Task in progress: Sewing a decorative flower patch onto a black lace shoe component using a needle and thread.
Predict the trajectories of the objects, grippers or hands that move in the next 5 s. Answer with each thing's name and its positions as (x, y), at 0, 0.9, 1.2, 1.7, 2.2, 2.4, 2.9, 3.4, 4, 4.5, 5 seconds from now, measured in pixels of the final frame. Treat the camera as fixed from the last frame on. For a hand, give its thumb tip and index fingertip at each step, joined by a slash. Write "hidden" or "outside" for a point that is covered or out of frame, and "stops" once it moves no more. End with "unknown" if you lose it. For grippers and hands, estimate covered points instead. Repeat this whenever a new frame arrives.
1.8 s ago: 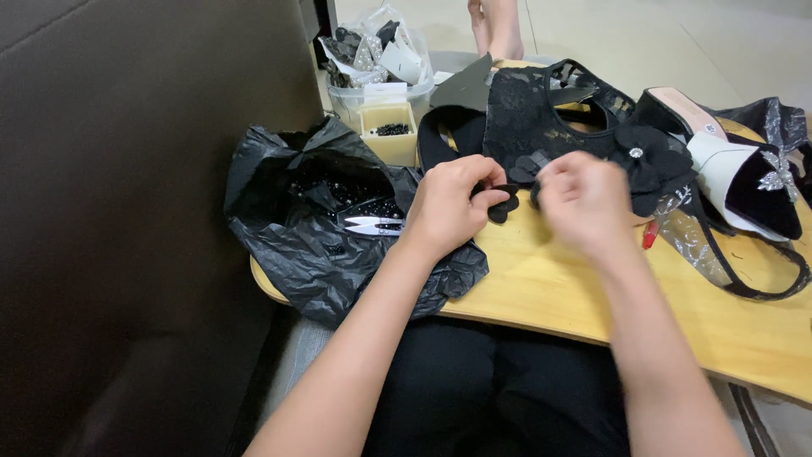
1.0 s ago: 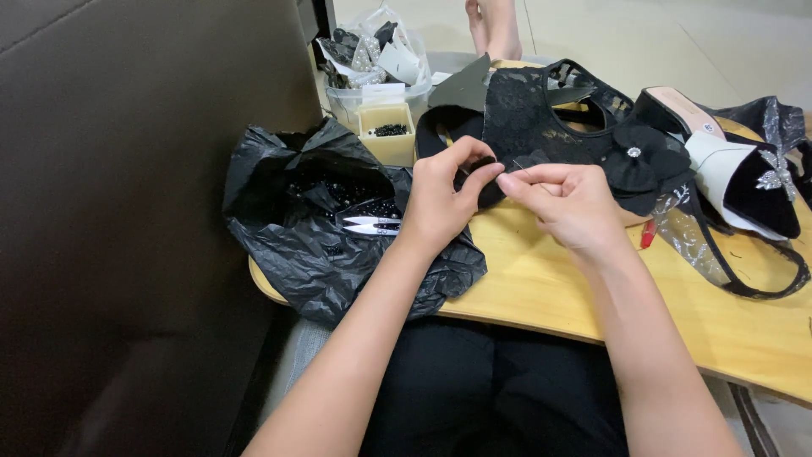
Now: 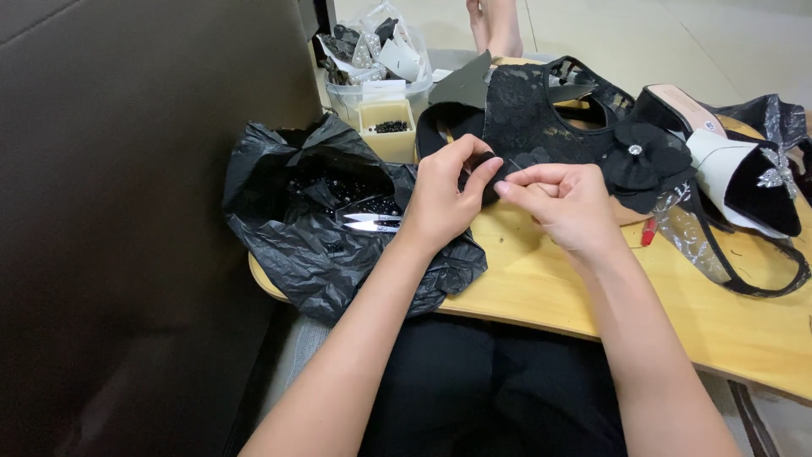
black fabric flower patch: (492, 176) (495, 179) (509, 170) (514, 173) (507, 164) (506, 163) (511, 182) (515, 186) stops
left hand: (498, 159)/(495, 163) (501, 165)/(499, 160) (499, 168)/(501, 164) (502, 176)/(505, 166) (492, 160)/(497, 159) (492, 157)/(496, 156) (504, 177)/(500, 171) (509, 178)/(494, 175) stops
right hand: (502, 193)/(504, 188) (507, 186)/(511, 178) (529, 169)/(535, 161) (526, 171)/(533, 164) (542, 153)/(546, 162) (561, 137)/(544, 151) (513, 178)/(508, 167) (515, 179)/(511, 183) (518, 185)/(512, 187) (518, 187)/(513, 192) (512, 192)/(511, 193)

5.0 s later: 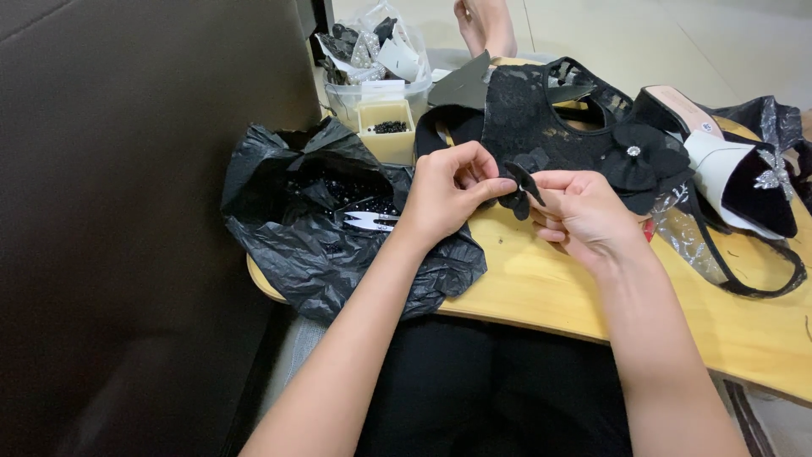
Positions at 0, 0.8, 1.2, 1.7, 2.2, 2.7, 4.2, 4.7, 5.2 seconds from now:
black fabric flower patch: (519, 189) (522, 183) (521, 184) (517, 189) (514, 187) (504, 189) (500, 188) (513, 182) (513, 179)
sewing needle with thread: hidden hidden hidden (534, 161) (531, 161) (519, 179) (508, 171) (539, 161) (550, 166)
left hand: (513, 185)/(497, 179) (512, 181)/(497, 177) (512, 182)/(496, 177) (511, 183)/(496, 179) (508, 180)/(495, 175) (505, 175)/(492, 173) (494, 182)/(500, 177) (500, 177)/(502, 172) (500, 171)/(507, 167)
right hand: (513, 195)/(512, 196) (518, 190)/(517, 184) (521, 195)/(519, 186) (529, 188)/(524, 184) (526, 181)/(524, 180) (513, 196)/(514, 187) (515, 198)/(507, 195) (541, 171)/(539, 171) (551, 179)/(539, 180)

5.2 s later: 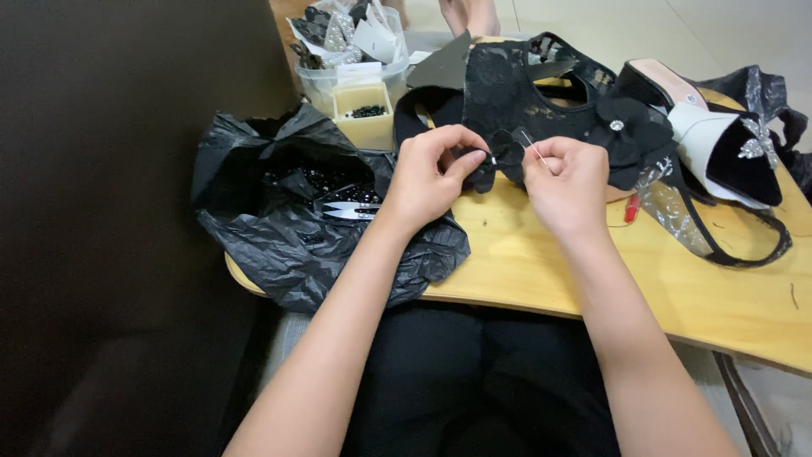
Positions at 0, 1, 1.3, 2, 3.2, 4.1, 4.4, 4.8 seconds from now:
sewing needle with thread: (532, 145) hidden hidden (516, 156) hidden hidden hidden hidden
left hand: (480, 152)/(486, 147) (486, 161)/(481, 151) (484, 163)/(480, 152) (498, 175)/(489, 161) (493, 172)/(488, 159) (492, 169)/(487, 157) (491, 167)/(484, 155) (486, 165)/(479, 153)
right hand: (533, 158)/(522, 160) (515, 170)/(502, 166) (514, 175)/(499, 171) (500, 174)/(498, 174) (505, 177)/(497, 172) (506, 179)/(497, 173) (504, 177)/(495, 171) (496, 173)/(495, 173)

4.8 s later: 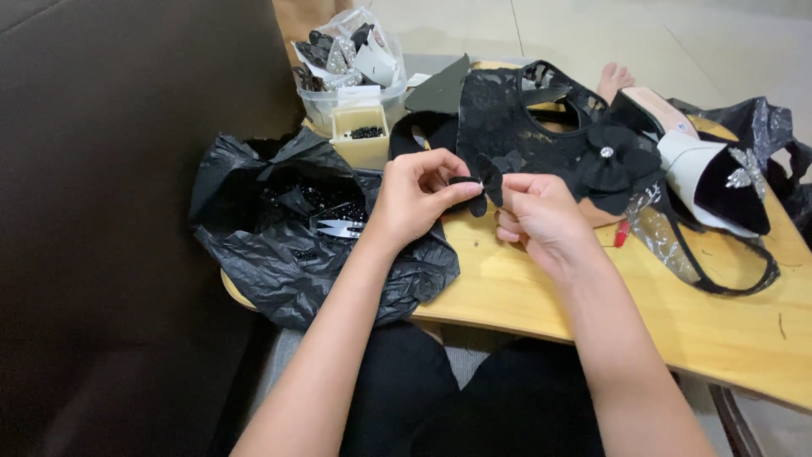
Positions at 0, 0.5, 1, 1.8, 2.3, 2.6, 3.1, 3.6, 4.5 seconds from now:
sewing needle with thread: hidden hidden (497, 175) (499, 181) (512, 178) (514, 185) (504, 171) (513, 173) (523, 163)
left hand: (476, 191)/(469, 179) (477, 190)/(470, 180) (480, 197)/(471, 186) (480, 198)/(469, 189) (480, 193)/(469, 185) (464, 180)/(466, 163) (465, 184)/(465, 176) (461, 174)/(461, 180) (457, 172)/(462, 170)
right hand: (487, 197)/(485, 198) (476, 193)/(477, 196) (486, 202)/(482, 195) (494, 199)/(486, 194) (512, 187)/(501, 190) (511, 194)/(505, 196) (510, 173)/(502, 190) (524, 174)/(511, 178) (542, 164)/(523, 168)

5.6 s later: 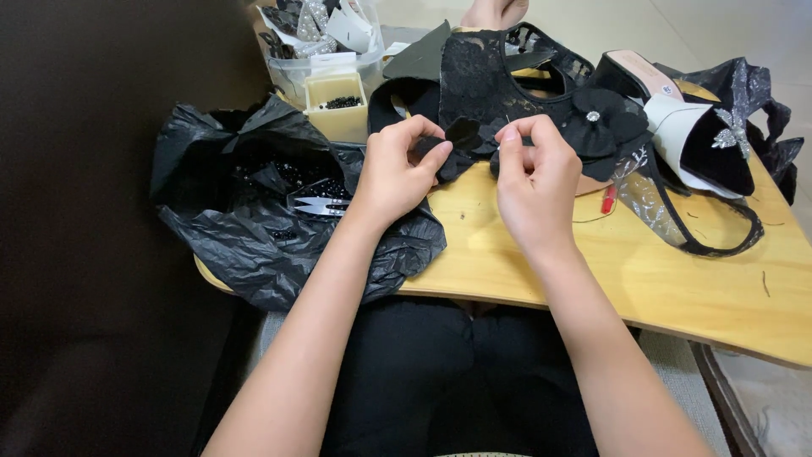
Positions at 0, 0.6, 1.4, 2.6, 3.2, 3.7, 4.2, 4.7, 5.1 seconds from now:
black fabric flower patch: (450, 147) (451, 147) (447, 152) (454, 150) (459, 151) (455, 156) (449, 172) (455, 171) (461, 171)
sewing needle with thread: (507, 123) (507, 123) (484, 134) (495, 134) (503, 135) (493, 135) (477, 143) (483, 140) (492, 138)
left hand: (444, 145)/(446, 136) (449, 146)/(446, 140) (445, 139)/(449, 155) (463, 160)/(463, 172) (457, 152)/(466, 158) (446, 138)/(451, 139) (464, 149)/(463, 142) (469, 160)/(466, 150) (462, 171)/(461, 156)
right hand: (516, 134)/(498, 139) (516, 134)/(498, 140) (485, 137)/(483, 139) (489, 137)/(484, 135) (496, 137)/(489, 136) (487, 138)/(483, 148) (474, 146)/(475, 156) (487, 142)/(480, 154) (499, 136)/(489, 155)

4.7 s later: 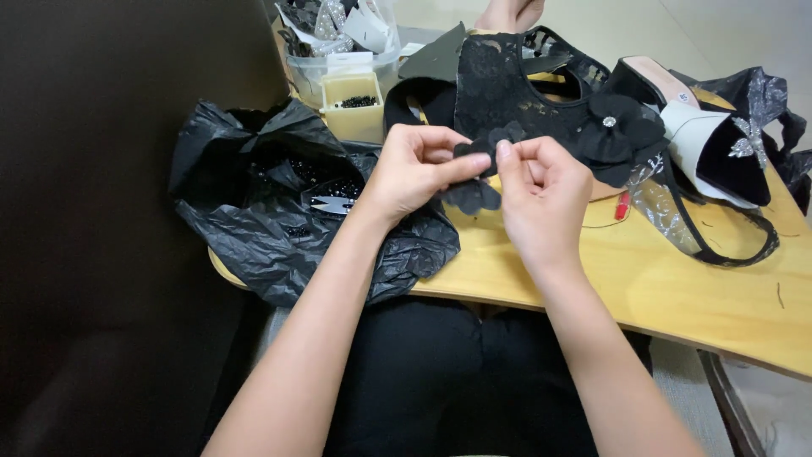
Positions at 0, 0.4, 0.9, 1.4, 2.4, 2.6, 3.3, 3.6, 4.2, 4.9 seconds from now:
black fabric flower patch: (472, 175) (477, 175) (476, 165) (481, 165) (484, 162) (483, 162) (484, 162) (483, 161) stops
sewing needle with thread: (501, 145) (511, 143) (512, 142) stops
left hand: (487, 164)/(484, 154) (477, 175)/(477, 160) (470, 159)/(474, 148) (484, 176)/(481, 155) (475, 169)/(477, 152) (475, 168)/(477, 142) (472, 174)/(476, 143) (468, 172)/(475, 142) (462, 172)/(470, 145) (460, 153)/(474, 134)
right hand: (505, 147)/(498, 159) (518, 142)/(507, 160) (517, 142)/(507, 160) (521, 143)/(510, 158) (527, 144)/(514, 158) (525, 144)/(514, 157) (527, 143)/(515, 157) (526, 144)/(514, 156) stops

